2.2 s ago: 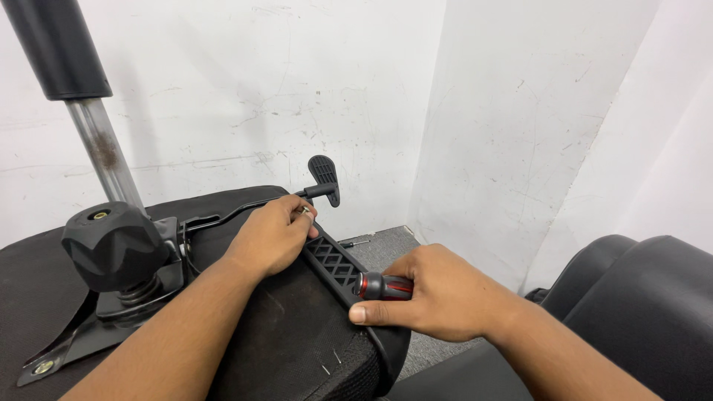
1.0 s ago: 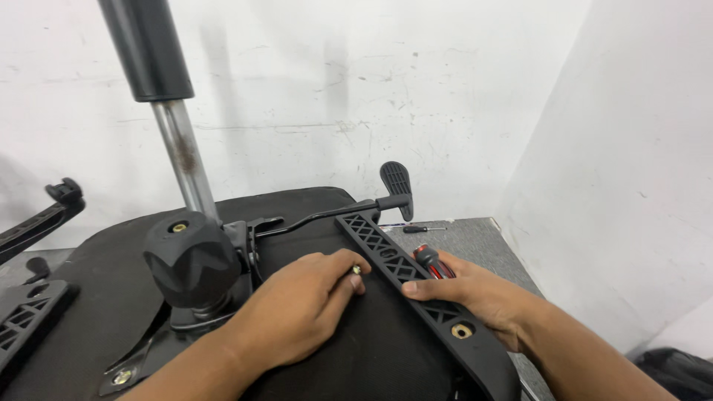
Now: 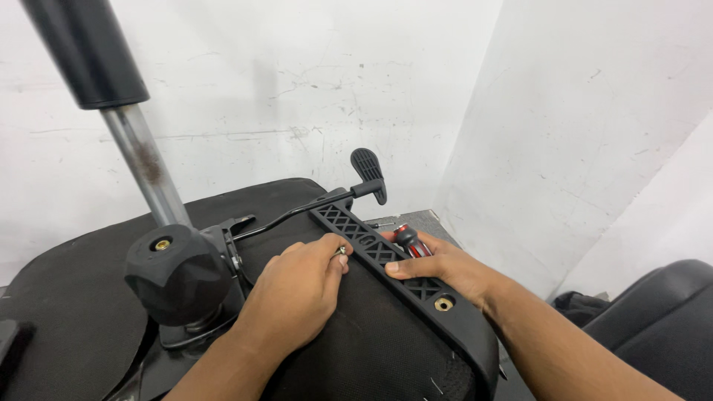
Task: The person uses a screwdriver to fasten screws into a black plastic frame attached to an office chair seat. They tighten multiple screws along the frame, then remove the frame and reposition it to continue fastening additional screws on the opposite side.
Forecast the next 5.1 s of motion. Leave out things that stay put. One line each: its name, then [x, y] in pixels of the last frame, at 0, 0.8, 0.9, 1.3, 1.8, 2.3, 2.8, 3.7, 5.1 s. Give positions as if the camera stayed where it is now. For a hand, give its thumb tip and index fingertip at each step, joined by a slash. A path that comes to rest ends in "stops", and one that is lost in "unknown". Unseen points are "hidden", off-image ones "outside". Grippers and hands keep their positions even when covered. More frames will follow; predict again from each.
red and black screwdriver: [416, 245] [423, 246] [424, 247] [425, 250] [431, 254] [451, 245] [445, 241] [454, 236] [463, 273]
black plastic armrest frame: [419, 287] [429, 290] [429, 290] [428, 302] [436, 311] [432, 306] [428, 303] [447, 319] [448, 323]
small metal screw: [341, 251] [364, 248] [368, 238] [393, 232] [397, 235] [397, 243] [401, 248] [424, 260] [435, 315]
left hand: [340, 258]/[345, 253] [365, 255]/[366, 249] [373, 248]/[373, 244] [395, 240]/[398, 235] [404, 246]/[400, 241] [407, 254]/[402, 249] [412, 256]/[398, 239] [453, 330]/[408, 228] [461, 385]/[421, 291]
right hand: [390, 268]/[382, 242] [399, 268]/[386, 256] [402, 268]/[395, 257] [405, 271]/[397, 264] [404, 269]/[413, 271] [416, 252]/[429, 271] [419, 252]/[414, 252] [428, 253]/[423, 242] [434, 312]/[433, 299]

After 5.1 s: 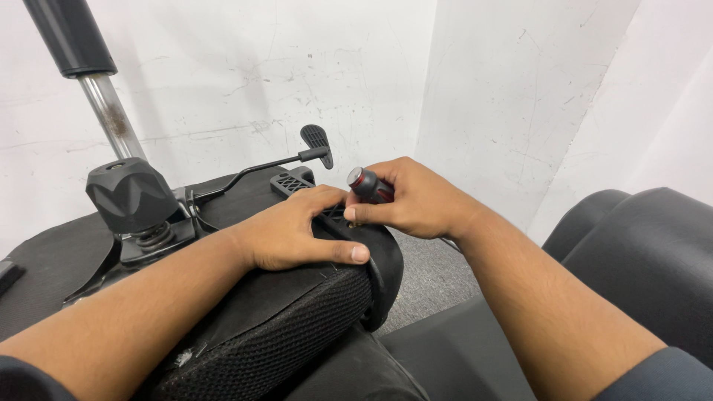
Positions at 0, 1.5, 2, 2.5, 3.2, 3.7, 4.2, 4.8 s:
left hand: [362, 261]/[351, 217] [373, 291]/[359, 229] [370, 284]/[353, 226] [368, 277]/[352, 225] [373, 280]/[350, 203] stops
right hand: [348, 217]/[353, 214] [362, 226]/[364, 220] [360, 223]/[357, 218] [356, 222]/[358, 217] [348, 229]/[362, 223] [342, 224]/[355, 221] [357, 214]/[359, 218] [353, 217]/[357, 215]

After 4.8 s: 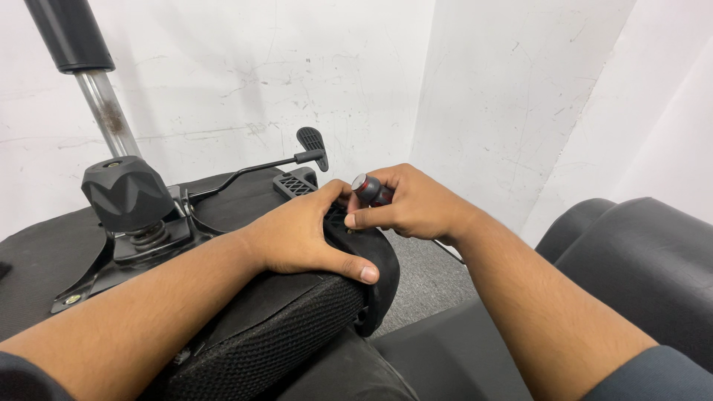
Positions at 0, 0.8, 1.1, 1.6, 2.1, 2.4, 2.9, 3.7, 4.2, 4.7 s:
red and black screwdriver: [373, 190] [365, 194] [365, 188] [366, 189] [366, 184] [366, 190] [359, 193] [370, 191] [366, 194] [363, 197]
left hand: [368, 278]/[348, 207] [367, 278]/[343, 195] [366, 278]/[345, 198] [364, 281]/[350, 191] [365, 280]/[347, 193] [361, 283]/[348, 197] [372, 282]/[354, 200] [362, 292]/[350, 228] [364, 288]/[347, 228] [367, 284]/[353, 219]
right hand: [352, 219]/[356, 217] [346, 222]/[355, 223] [343, 214]/[348, 219] [341, 215]/[358, 223] [342, 213]/[350, 217] [348, 223]/[352, 220] [340, 228]/[350, 224] [346, 220]/[353, 222] [350, 228]/[356, 225] [343, 234]/[355, 225]

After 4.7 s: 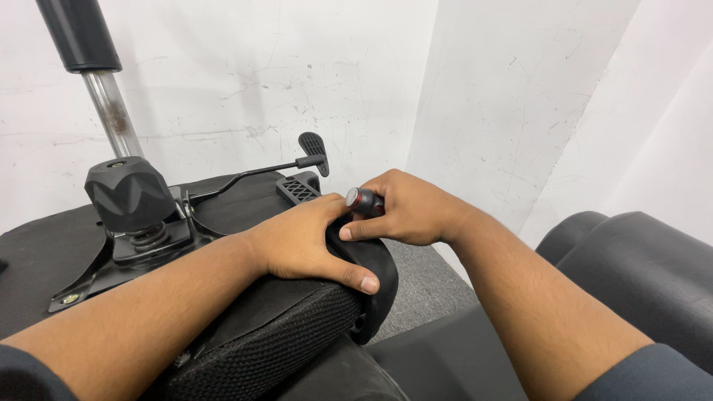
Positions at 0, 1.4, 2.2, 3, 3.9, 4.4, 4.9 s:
red and black screwdriver: [365, 202] [367, 201] [370, 200] [368, 198] [372, 194] [381, 195] [381, 190]
right hand: [345, 238]/[356, 230] [346, 238]/[355, 231] [355, 228]/[355, 230] [349, 227]/[351, 230] [348, 218]/[359, 226] [373, 214]/[361, 225] [371, 214]/[361, 225]

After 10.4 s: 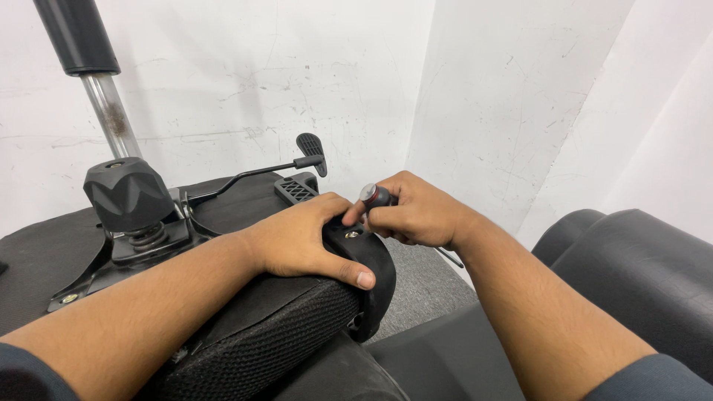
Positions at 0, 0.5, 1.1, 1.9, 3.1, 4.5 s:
red and black screwdriver: [380, 197] [380, 196] [394, 134] [341, 125] stops
left hand: [364, 284]/[350, 225] [365, 285]/[351, 226] [369, 265]/[355, 225] [356, 210]/[355, 219] [356, 210]/[359, 222] [368, 272]/[365, 240]
right hand: [374, 222]/[360, 231] [373, 220]/[362, 233] [393, 73]/[376, 87] [328, 67]/[324, 37] [310, 99]/[317, 50] [325, 68]/[319, 47]

